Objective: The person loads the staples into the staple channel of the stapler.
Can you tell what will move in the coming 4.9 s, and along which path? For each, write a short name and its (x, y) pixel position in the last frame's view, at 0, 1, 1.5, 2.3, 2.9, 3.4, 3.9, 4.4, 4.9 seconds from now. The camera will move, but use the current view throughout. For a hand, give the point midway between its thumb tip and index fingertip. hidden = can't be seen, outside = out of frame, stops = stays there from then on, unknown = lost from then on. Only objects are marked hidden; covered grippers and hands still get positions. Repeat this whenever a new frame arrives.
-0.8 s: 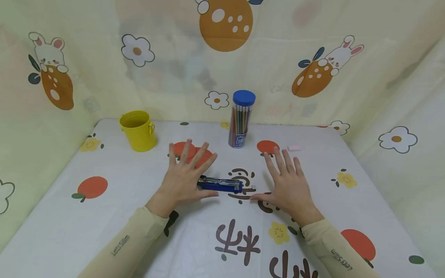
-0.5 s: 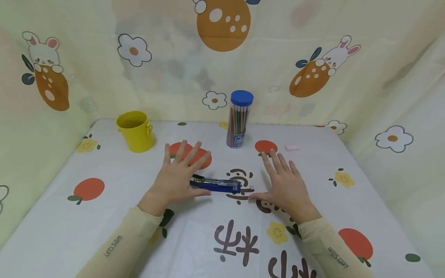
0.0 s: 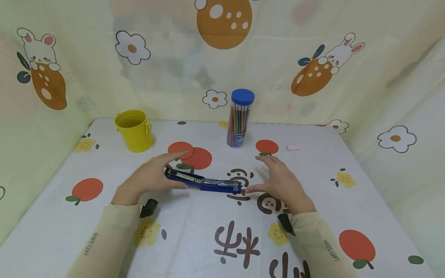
strip of silver staples: (247, 190) (247, 190) (247, 190) (247, 190) (247, 189) (246, 188) (242, 183) (233, 182) (229, 181)
left hand: (196, 169) (187, 172) stops
right hand: (257, 173) (255, 184) (256, 186) (257, 188) (257, 187) (257, 184) (253, 179) (244, 181) (241, 183)

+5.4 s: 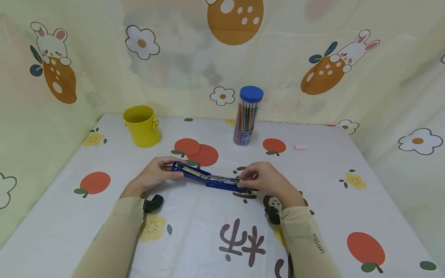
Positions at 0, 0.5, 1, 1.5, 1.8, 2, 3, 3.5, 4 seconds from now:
blue stapler: (211, 181) (211, 180) (211, 181) (210, 181) (210, 181) (210, 181) (214, 180) (223, 179) (231, 180)
left hand: (193, 168) (193, 168) (193, 168) (193, 168) (193, 169) (193, 169) (203, 159) (233, 163) (247, 172)

